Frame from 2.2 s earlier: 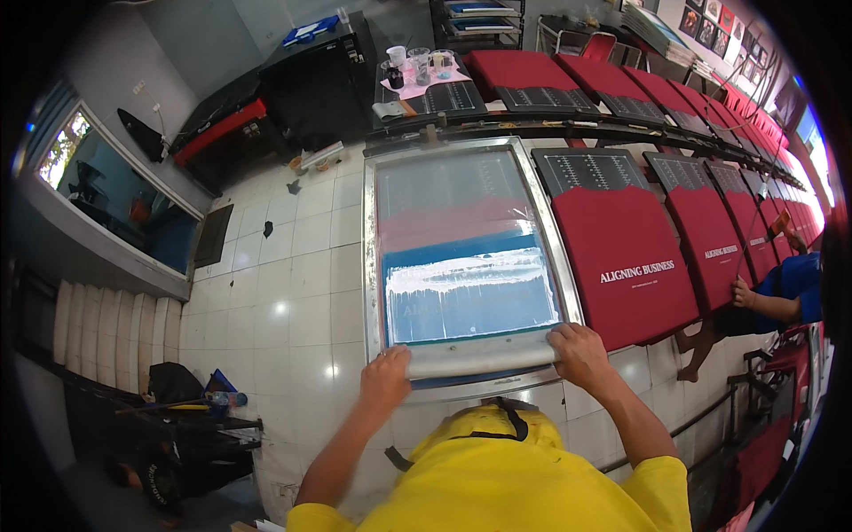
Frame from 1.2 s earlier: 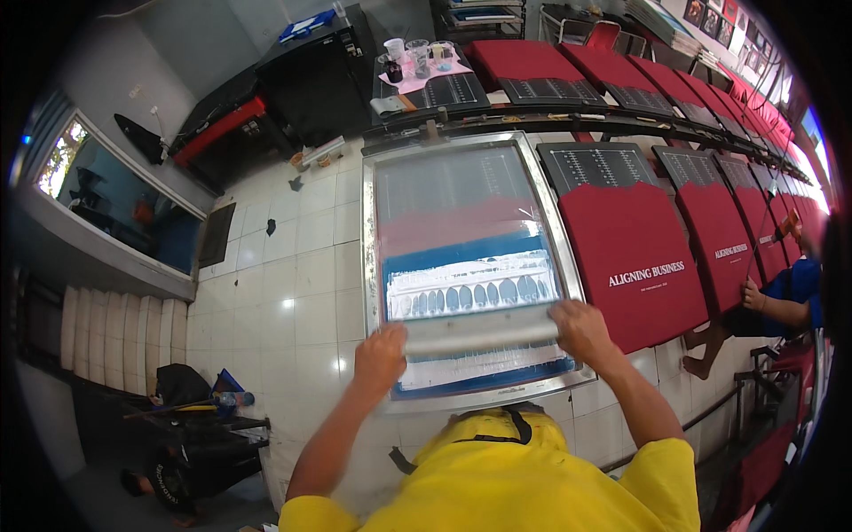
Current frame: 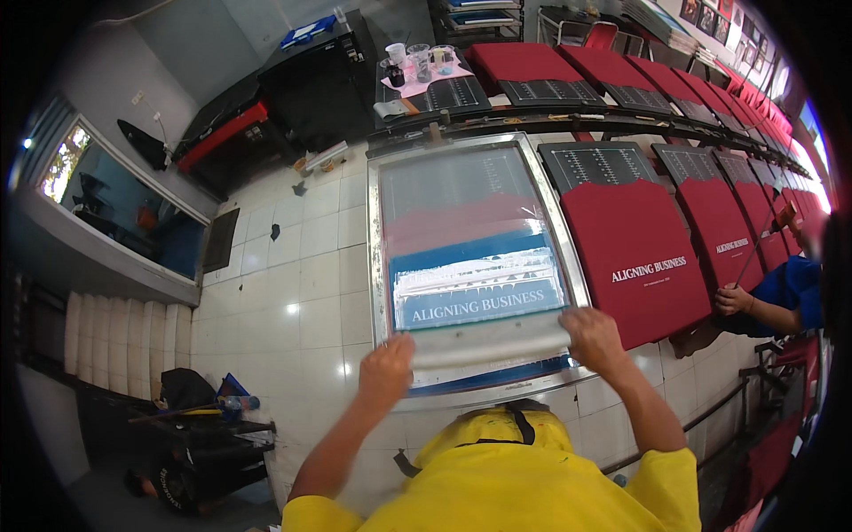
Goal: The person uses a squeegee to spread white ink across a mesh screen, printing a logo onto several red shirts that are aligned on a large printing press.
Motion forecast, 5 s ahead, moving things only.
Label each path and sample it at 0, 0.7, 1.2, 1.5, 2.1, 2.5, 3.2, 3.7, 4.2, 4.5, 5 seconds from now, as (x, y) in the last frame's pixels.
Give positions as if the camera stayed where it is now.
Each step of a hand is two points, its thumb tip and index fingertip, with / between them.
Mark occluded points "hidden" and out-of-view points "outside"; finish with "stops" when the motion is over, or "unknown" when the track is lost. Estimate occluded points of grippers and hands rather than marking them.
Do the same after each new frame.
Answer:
metal-framed mesh printing screen: (470, 255) (470, 255) (471, 256) (467, 257) (430, 226) (321, 217) (257, 184) (259, 131) (289, 78) (320, 54) (372, 28)
wide metal squeegee with green blade: (487, 344) (491, 385) (493, 385) (492, 383) (441, 369) (307, 340) (239, 270) (228, 199) (235, 125) (262, 91) (310, 49)
left hand: (399, 359)/(409, 343) (428, 413)/(422, 384) (377, 369)/(381, 372) (375, 367)/(379, 373) (325, 334)/(331, 337) (228, 306)/(235, 309) (186, 262)/(188, 259) (182, 186)/(188, 190) (213, 103)/(217, 108) (247, 70)/(248, 76) (308, 28)/(306, 34)
right hand: (574, 331)/(566, 322) (564, 384)/(571, 355) (594, 323)/(591, 319) (595, 319)/(593, 315) (573, 315)/(570, 312) (424, 307)/(426, 295) (295, 222)/(301, 213) (290, 168)/(295, 159) (286, 116)/(296, 109) (304, 90)/(316, 83) (342, 58)/(356, 55)

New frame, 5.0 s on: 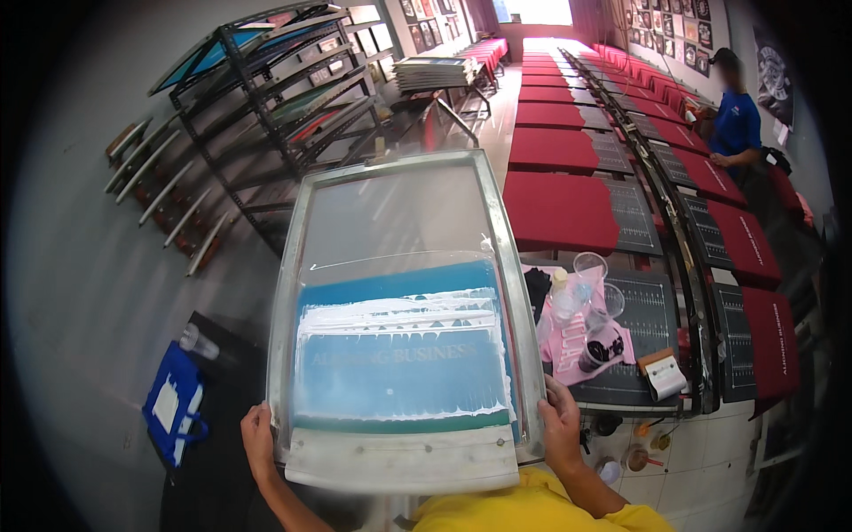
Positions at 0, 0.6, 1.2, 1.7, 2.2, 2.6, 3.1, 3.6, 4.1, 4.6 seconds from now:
metal-framed mesh printing screen: (399, 303) (421, 222) (461, 192) (528, 176) (554, 194) (553, 202) (555, 204) (558, 211) (560, 212) (554, 201)
wide metal squeegee with green blade: (402, 455) (382, 336) (410, 269) (458, 218) (483, 213) (481, 216) (483, 217) (484, 224) (483, 222) (482, 212)
left hand: (264, 404)/(272, 415) (309, 272)/(313, 282) (366, 208)/(364, 220) (448, 166)/(445, 176) (499, 166)/(495, 175) (505, 173)/(500, 180) (508, 177)/(505, 184) (507, 180)/(504, 186) (505, 179)/(504, 185) (504, 171)/(506, 176)
right hand: (541, 406)/(542, 377) (500, 337)/(512, 323) (508, 297)/(516, 287) (525, 267)/(538, 263) (510, 276)/(522, 280) (491, 279)/(503, 283) (492, 276)/(503, 279) (495, 288)/(506, 292) (492, 287)/(502, 290) (497, 265)/(507, 270)

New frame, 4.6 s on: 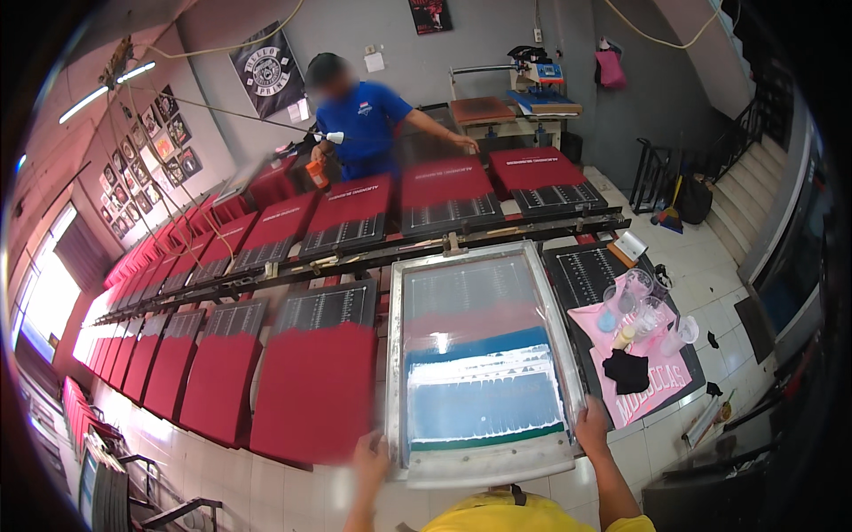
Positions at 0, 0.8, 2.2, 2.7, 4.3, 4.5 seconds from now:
wide metal squeegee with green blade: (490, 460) (487, 446) (481, 377) (483, 417) (484, 449) (482, 420)
left hand: (382, 440)/(384, 438) (486, 476)/(499, 485) (487, 479)/(492, 490) (487, 477)/(493, 489) (416, 461)/(424, 444) (415, 434)/(423, 417)
right hand: (580, 411)/(582, 399) (515, 449)/(511, 442) (504, 383)/(501, 372) (509, 425)/(508, 412) (554, 443)/(549, 433) (549, 414)/(544, 407)

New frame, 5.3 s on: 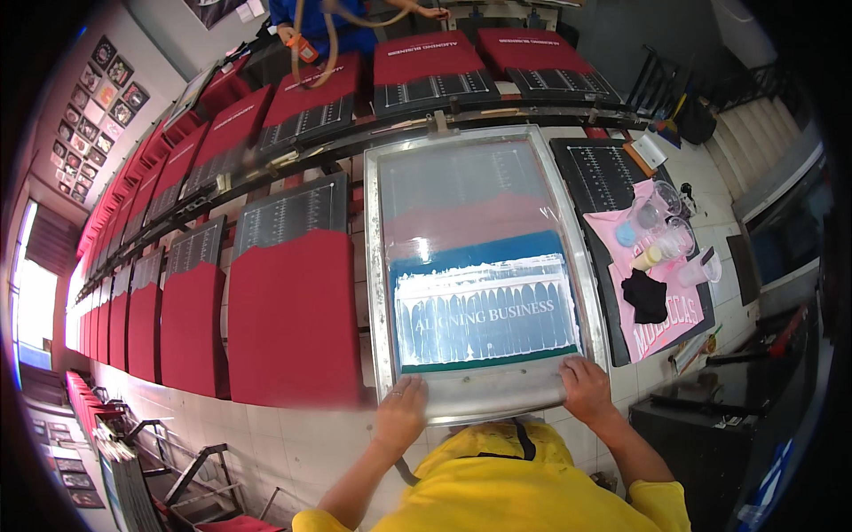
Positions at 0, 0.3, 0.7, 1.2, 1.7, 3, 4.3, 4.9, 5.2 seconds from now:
metal-framed mesh printing screen: (477, 263) (477, 263) (477, 263) (477, 263) (479, 262) (329, 290) (288, 291) stops
wide metal squeegee with green blade: (493, 388) (486, 331) (484, 299) (498, 392) (498, 391) (349, 414) (308, 401) (285, 396) (286, 399)
left hand: (414, 400)/(422, 384) (409, 351)/(417, 334) (401, 318)/(410, 306) (422, 412)/(429, 390) (406, 392)/(388, 369) (258, 382)/(263, 380) (235, 371)/(238, 368) (243, 403)/(247, 388) (244, 405)/(246, 389)
right hand: (569, 378)/(564, 366) (565, 331)/(561, 319) (567, 298)/(563, 289) (560, 397)/(565, 376) (587, 348)/(598, 330) (467, 358)/(468, 362) (399, 351)/(405, 351) (352, 416)/(336, 392) (354, 416)/(345, 409)

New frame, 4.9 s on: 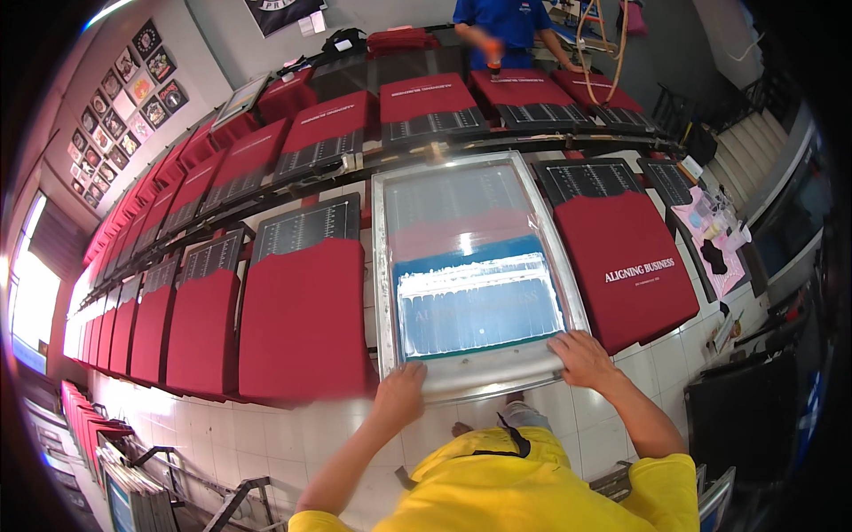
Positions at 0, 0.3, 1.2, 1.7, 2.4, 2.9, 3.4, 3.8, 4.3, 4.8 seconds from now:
wide metal squeegee with green blade: (486, 367) (487, 371) (482, 324) (478, 338) (487, 352) (491, 377) (488, 382) (489, 386) (487, 380) (483, 370)
left hand: (413, 393)/(422, 372) (410, 396)/(419, 374) (400, 347)/(410, 328) (402, 363)/(411, 340) (406, 374)/(415, 353) (421, 411)/(425, 382) (368, 371)/(373, 380) (372, 372)/(375, 372) (375, 376)/(375, 375) (378, 367)/(383, 373)
right hand: (564, 369)/(552, 345) (568, 366)/(564, 359) (559, 322)/(553, 311) (554, 331)/(549, 321) (564, 345)/(560, 331) (544, 391)/(557, 353) (579, 318)/(577, 319) (590, 322)/(585, 325) (576, 320)/(576, 330) (565, 315)/(561, 323)

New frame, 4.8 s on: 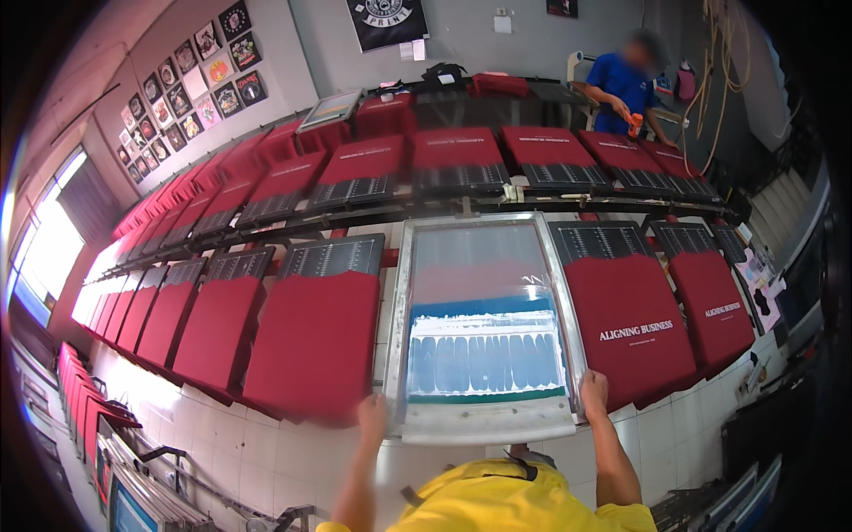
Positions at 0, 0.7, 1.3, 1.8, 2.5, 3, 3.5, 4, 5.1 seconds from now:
wide metal squeegee with green blade: (489, 419) (486, 419) (485, 418) (484, 418) (482, 408) (481, 350) (483, 401) (479, 338) (483, 419)
left hand: (379, 394)/(384, 401) (381, 395)/(383, 402) (381, 396)/(379, 398) (409, 443)/(422, 418) (410, 422)/(421, 402) (407, 362)/(417, 347) (406, 416)/(418, 396) (408, 349)/(418, 337) (391, 411)/(384, 396)
right hand: (589, 372)/(584, 381) (585, 372)/(581, 380) (582, 371)/(578, 378) (557, 434)/(547, 404) (556, 405)/(553, 396) (552, 349)/(548, 344) (554, 398)/(549, 386) (551, 341)/(547, 336) (576, 385)/(583, 371)

